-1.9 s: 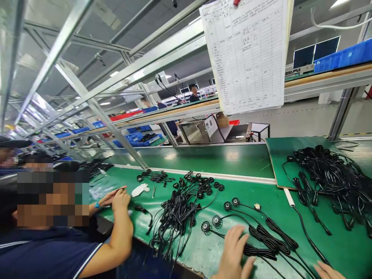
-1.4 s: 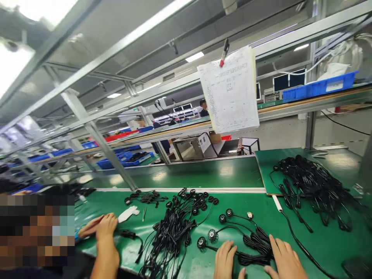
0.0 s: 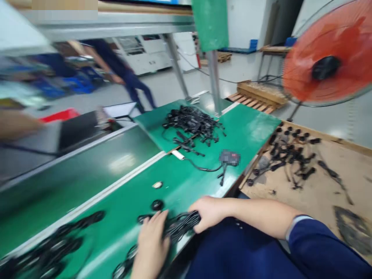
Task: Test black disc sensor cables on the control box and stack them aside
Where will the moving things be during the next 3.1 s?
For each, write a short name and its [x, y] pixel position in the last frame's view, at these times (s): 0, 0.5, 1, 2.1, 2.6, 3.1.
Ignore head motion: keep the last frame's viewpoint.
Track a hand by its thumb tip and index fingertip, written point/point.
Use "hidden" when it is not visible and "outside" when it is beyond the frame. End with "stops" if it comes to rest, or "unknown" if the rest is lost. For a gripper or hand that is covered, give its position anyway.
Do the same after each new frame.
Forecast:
bunch of black disc sensor cables: [176, 227] [178, 253] [181, 233] [272, 183] hidden hidden
black disc sensor cable: hidden hidden hidden [311, 201] [337, 174] [336, 163]
right hand: [196, 235]/[197, 224] [197, 253]/[187, 255] [194, 236]/[193, 232] [319, 190]/[310, 197] [335, 151]/[338, 157] [310, 154]/[310, 154]

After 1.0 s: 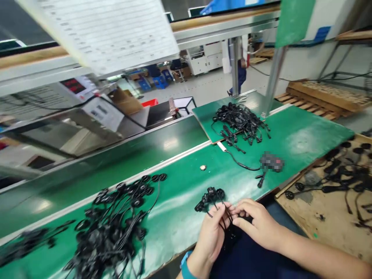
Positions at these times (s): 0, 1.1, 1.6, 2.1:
bunch of black disc sensor cables: [222, 214] [327, 206] hidden hidden
left hand: [225, 204]/[229, 204] [361, 223]/[340, 223] unknown
right hand: [235, 222]/[234, 218] outside outside outside

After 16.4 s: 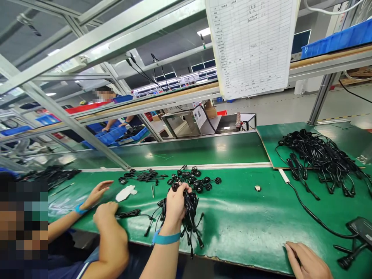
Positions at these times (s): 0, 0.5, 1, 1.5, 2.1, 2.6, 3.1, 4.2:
bunch of black disc sensor cables: [188, 208] [232, 220] [241, 229] [266, 220] [267, 219] [267, 216] [265, 215] [270, 221]
left hand: [188, 183]/[187, 187] [224, 194]/[224, 200] [228, 210]/[228, 214] [242, 235]/[240, 228] [237, 195]/[235, 190] [213, 220]/[207, 213] [225, 201]/[220, 200] [221, 221]/[219, 219]
right hand: [288, 254]/[285, 248] [254, 235]/[242, 216] [251, 235]/[249, 236] [282, 221]/[292, 232] [281, 218]/[281, 219] [276, 249]/[277, 253] [275, 223]/[273, 209] [275, 214]/[278, 215]

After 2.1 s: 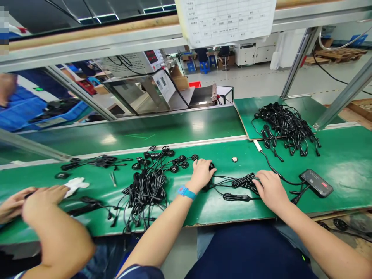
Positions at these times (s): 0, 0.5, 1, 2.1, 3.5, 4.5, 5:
left hand: [215, 167]/[213, 163] [192, 194]/[185, 189] [204, 175]/[198, 175] [201, 193]/[199, 191] [198, 178]/[196, 177] [202, 197]/[196, 197] unknown
right hand: [255, 180]/[255, 180] [250, 204]/[250, 206] [249, 185]/[248, 174] [250, 178]/[252, 178] [254, 193]/[253, 190] unknown

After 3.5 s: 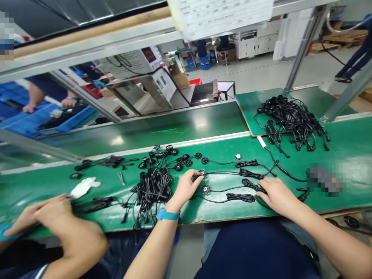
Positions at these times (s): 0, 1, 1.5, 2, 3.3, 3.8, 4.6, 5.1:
black disc sensor cable: [239, 198] hidden hidden hidden [231, 196] [240, 192] [244, 190] [246, 190]
left hand: [202, 176]/[200, 176] [206, 195]/[201, 195] unknown

